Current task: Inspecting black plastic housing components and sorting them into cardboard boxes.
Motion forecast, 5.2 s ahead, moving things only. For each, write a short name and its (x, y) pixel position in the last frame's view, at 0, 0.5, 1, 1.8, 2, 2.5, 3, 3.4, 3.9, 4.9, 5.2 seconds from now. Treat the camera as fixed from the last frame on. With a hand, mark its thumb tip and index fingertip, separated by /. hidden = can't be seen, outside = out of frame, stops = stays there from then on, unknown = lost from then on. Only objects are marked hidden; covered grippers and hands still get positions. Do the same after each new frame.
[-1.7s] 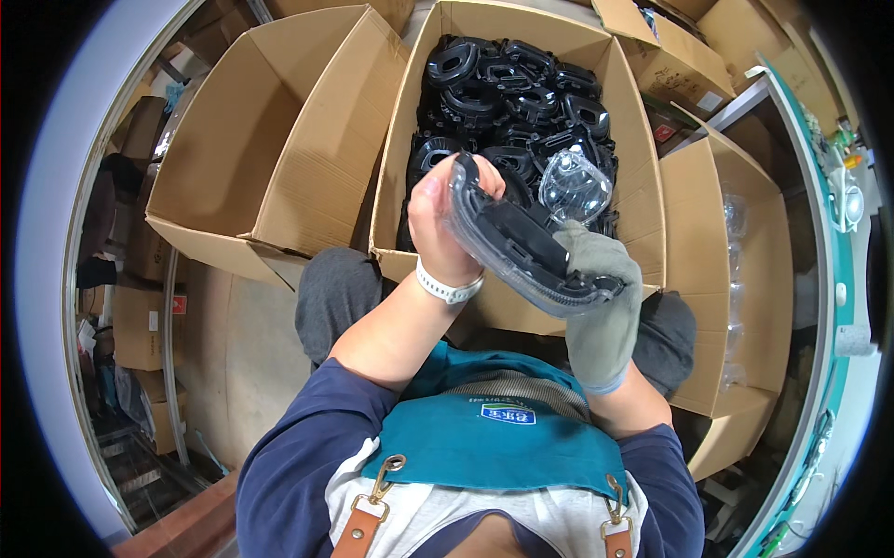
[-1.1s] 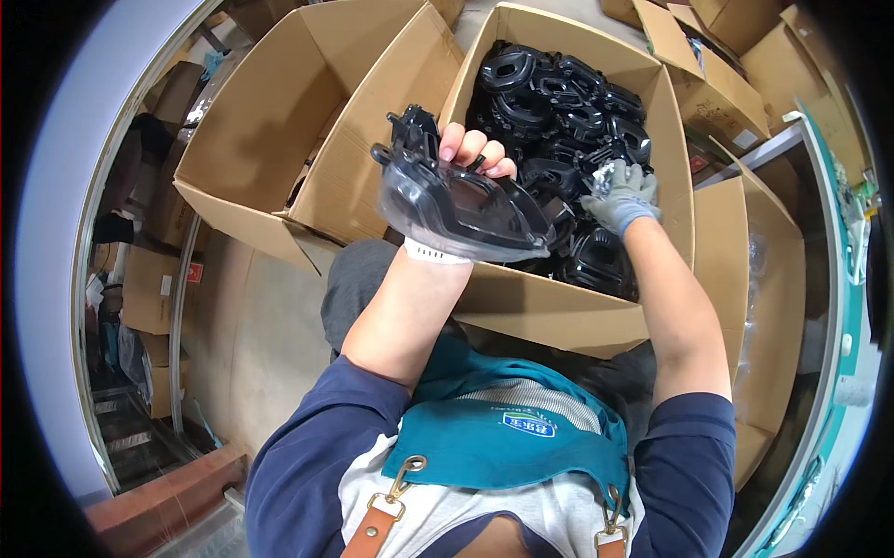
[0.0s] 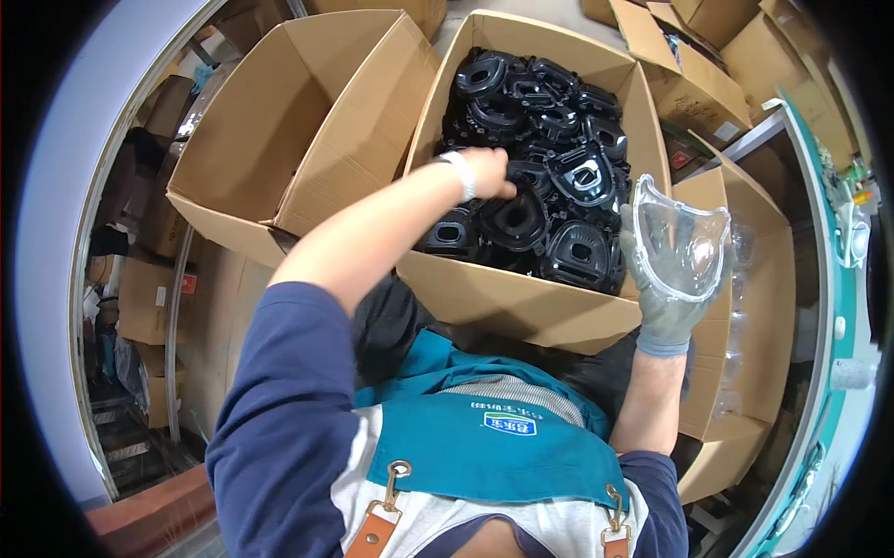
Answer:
clear plastic cover: (680, 246) (630, 256) (574, 242) (557, 232) (554, 239) (556, 202) (516, 211) (524, 226) (535, 234) hidden hidden
black plastic housing: (513, 216) (578, 232) (564, 235) (538, 233) (530, 239) (552, 203) (522, 206) (527, 209) (541, 224) hidden hidden
left hand: (508, 189)/(497, 164) (564, 208)/(597, 175) (590, 255)/(560, 161) (553, 227)/(559, 174) (532, 235)/(564, 172) (466, 187)/(517, 172) (440, 147)/(502, 141) (430, 152)/(481, 161) (419, 166)/(464, 174) (323, 146)/(306, 146) (320, 157)/(302, 152)
right hand: (736, 251)/(691, 201) (676, 244)/(650, 199) (594, 239)/(579, 200) (570, 231)/(589, 180) (596, 227)/(582, 182) (554, 227)/(635, 180) (553, 253)/(547, 242) (589, 249)/(588, 225) (591, 248)/(592, 209) (757, 314)/(734, 307) (747, 287)/(722, 307)

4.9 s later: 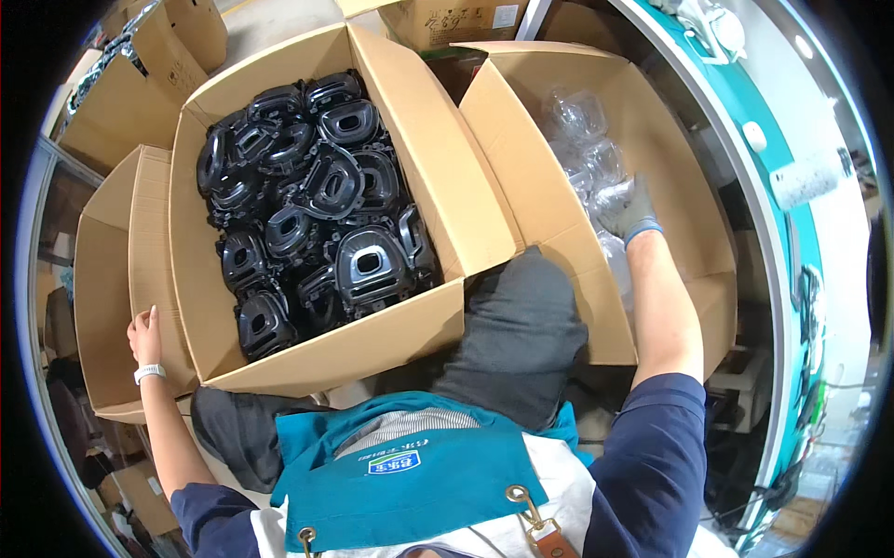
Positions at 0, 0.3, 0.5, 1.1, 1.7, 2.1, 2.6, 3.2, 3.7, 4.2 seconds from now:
stack of clear plastic covers: hidden hidden (582, 183) (567, 183) (350, 214) (390, 255) stops
left hand: (153, 308)/(147, 313) (157, 317)/(146, 320) (158, 320)/(148, 325) (142, 334)/(134, 341) (159, 312)/(150, 320) (150, 315)/(144, 321) (146, 330)/(141, 337) (133, 335)/(129, 338) stops
right hand: (643, 174)/(614, 181) (615, 153)/(605, 186) (596, 159)/(575, 177) (574, 152)/(568, 156) (370, 230)/(354, 171) (365, 223)/(347, 184) (609, 100)/(621, 120) (560, 219)/(565, 209) (602, 150)/(612, 149) (550, 218)/(550, 231)

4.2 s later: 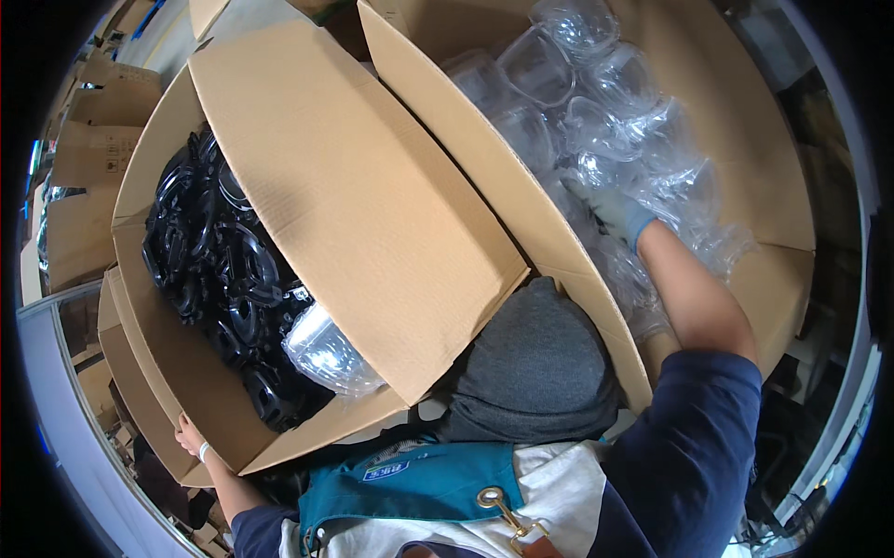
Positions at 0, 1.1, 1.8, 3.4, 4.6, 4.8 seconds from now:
left hand: (181, 412)/(179, 414) (185, 397)/(178, 398) (186, 397)/(182, 382) (187, 381)/(187, 379) stops
right hand: (564, 185)/(571, 190) (565, 173)/(555, 154) (584, 139)/(561, 135) (243, 360)/(243, 301) (554, 193)/(561, 195) (577, 195)/(579, 188)

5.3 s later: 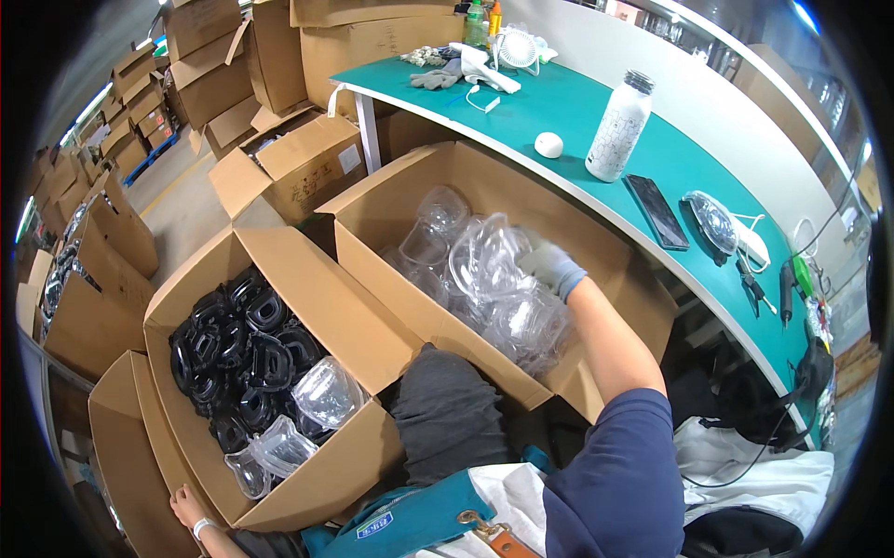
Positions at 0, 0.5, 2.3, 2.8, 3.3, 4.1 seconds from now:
loose bunch of clear plastic covers: (487, 259) (279, 382) (272, 403) stops
right hand: (520, 266)/(510, 234) (287, 362)/(273, 332) (489, 324)/(493, 317) (471, 346)/(483, 338) (484, 312)/(486, 290) (524, 324)/(520, 289)

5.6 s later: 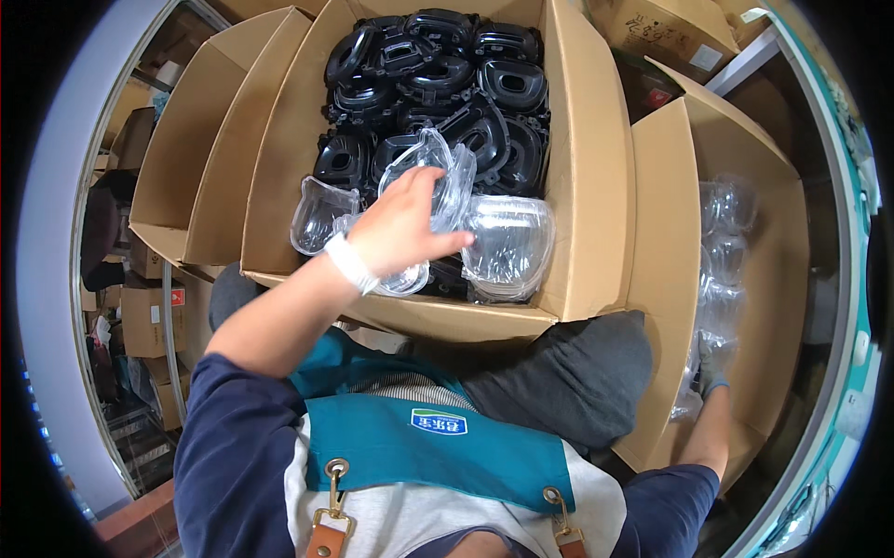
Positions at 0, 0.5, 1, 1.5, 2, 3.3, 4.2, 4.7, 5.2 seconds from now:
loose bunch of clear plastic covers: (430, 179) (400, 177) (499, 188) (497, 238) (490, 241) (490, 241) (490, 241) (490, 241) hidden
stack of clear plastic covers: hidden hidden (691, 349) (679, 348) (726, 354) (314, 243) (299, 253) stops
clear plastic cover: hidden hidden hidden hidden hidden hidden (394, 188) (500, 340) (445, 269)
black plastic housing: (349, 56) (349, 56) (349, 56) (349, 56) (349, 56) (349, 56) (337, 62) (346, 133) (346, 133)
left hand: (463, 237)/(436, 176) (346, 162)/(380, 149) (513, 117)/(514, 130) (474, 229)/(485, 189) (402, 220)/(421, 179) (431, 167)/(440, 161) (388, 75)/(373, 69) (361, 88)/(359, 83) (301, 207)/(318, 159)
right hand: (698, 334)/(696, 347) (694, 334)/(700, 343) (670, 336)/(690, 323) (640, 342)/(649, 334) (756, 363)/(752, 343) (361, 200)/(424, 139) (374, 188)/(424, 151) (547, 344)/(532, 257) (421, 269)/(450, 193)

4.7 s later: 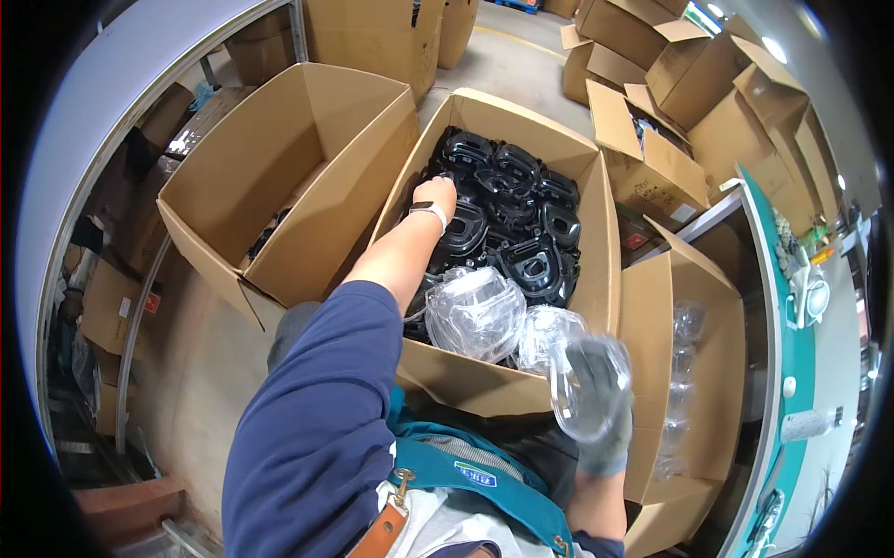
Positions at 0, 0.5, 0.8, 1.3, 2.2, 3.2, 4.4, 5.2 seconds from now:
clear plastic cover: (588, 386) (567, 342) (525, 388) hidden hidden (553, 349) (539, 346) (518, 334)
black plastic housing: hidden (540, 308) (519, 372) (525, 380) (520, 350) (525, 344) (510, 342) (498, 335)
nearly empty open cardboard box: (286, 181) (286, 181) (286, 181) (279, 190) (229, 253) (239, 260) stops
left hand: (446, 189)/(443, 184) (499, 282)/(506, 253) (344, 221)/(324, 195) (248, 311)/(234, 307) (207, 383)/(196, 376) (533, 382)/(543, 297) (529, 365)/(533, 292) (492, 320)/(529, 284)
right hand: (626, 379)/(605, 341) (554, 341)/(577, 299) (492, 384)/(517, 334) (504, 396)/(538, 341) (559, 343)/(535, 314) (548, 362)/(578, 319) (533, 358)/(565, 313) (541, 327)/(529, 292)

